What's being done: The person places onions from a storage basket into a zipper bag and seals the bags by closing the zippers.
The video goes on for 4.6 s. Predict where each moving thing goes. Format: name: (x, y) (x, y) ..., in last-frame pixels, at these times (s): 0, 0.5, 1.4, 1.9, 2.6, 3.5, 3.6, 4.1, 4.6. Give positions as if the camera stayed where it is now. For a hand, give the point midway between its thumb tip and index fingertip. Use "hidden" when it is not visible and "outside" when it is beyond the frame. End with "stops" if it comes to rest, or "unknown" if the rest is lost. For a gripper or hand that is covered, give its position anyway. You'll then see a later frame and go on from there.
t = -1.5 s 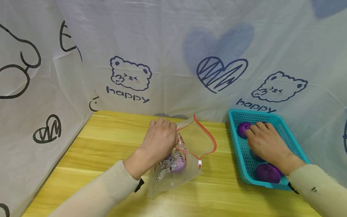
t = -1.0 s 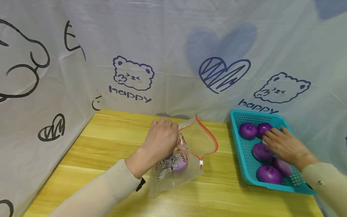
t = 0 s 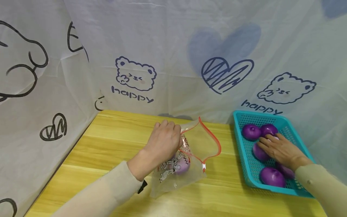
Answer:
purple onion: (262, 152) (258, 148) (261, 145) (262, 140) (259, 131) (224, 116) (217, 118) (199, 134) (198, 138)
right hand: (261, 145) (255, 143) (254, 145) (255, 140) (254, 132) (223, 117) (216, 120) (198, 133) (195, 136)

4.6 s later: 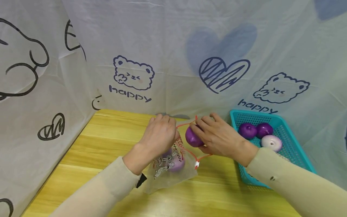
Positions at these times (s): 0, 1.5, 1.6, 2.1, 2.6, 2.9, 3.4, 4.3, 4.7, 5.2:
purple onion: (266, 174) (266, 174) (266, 174) (266, 174) (266, 174) (267, 173) (265, 170) (258, 159) (257, 159) (258, 154)
right hand: (193, 135) (211, 132) (214, 131) (239, 138) (260, 156) (262, 163) (263, 165) (255, 158) (255, 158) (255, 153)

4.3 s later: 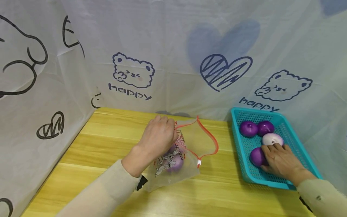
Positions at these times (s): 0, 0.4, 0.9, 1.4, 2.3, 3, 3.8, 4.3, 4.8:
purple onion: (259, 157) (259, 157) (259, 153) (261, 148) (257, 130) (222, 118) (194, 141) (192, 148) (187, 149)
left hand: (171, 129) (171, 130) (170, 130) (170, 130) (169, 128) (170, 126) (168, 124) (168, 124) (165, 123)
right hand: (256, 156) (256, 156) (256, 151) (256, 148) (254, 131) (222, 119) (191, 141) (191, 144) (206, 135)

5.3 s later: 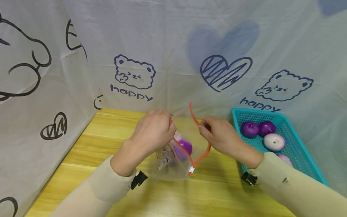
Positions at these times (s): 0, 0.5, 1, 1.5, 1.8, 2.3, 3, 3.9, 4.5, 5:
clear zipper bag with red seal: (179, 148) (178, 140) (180, 145) (183, 146) stops
purple onion: (183, 149) (171, 162) (178, 160) stops
purple and pale pink onion: (284, 160) (284, 160) (284, 160) (284, 160) (284, 160) (284, 160) (284, 160) (281, 163) (279, 162) (268, 156)
right hand: (199, 127) (198, 122) (207, 123) (208, 125) (210, 126) (216, 125) (253, 130) (271, 158) (275, 156) (262, 156)

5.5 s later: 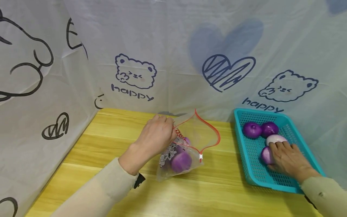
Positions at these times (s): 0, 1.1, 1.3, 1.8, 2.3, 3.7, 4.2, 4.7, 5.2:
purple and pale pink onion: (268, 156) (258, 136) (255, 134) (241, 126) (216, 113) (179, 130) stops
right hand: (263, 155) (255, 136) (252, 134) (239, 125) (215, 116) (195, 121) (208, 124) (207, 125) (210, 126)

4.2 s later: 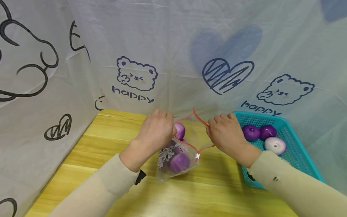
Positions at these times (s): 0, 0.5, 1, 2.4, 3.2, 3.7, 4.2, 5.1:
whitish onion: (275, 146) (275, 146) (275, 146) (275, 146) (272, 145) (271, 145) (270, 143) (264, 136)
right hand: (208, 126) (207, 126) (210, 127) (268, 134) (268, 141) (270, 141) (268, 142) (262, 137)

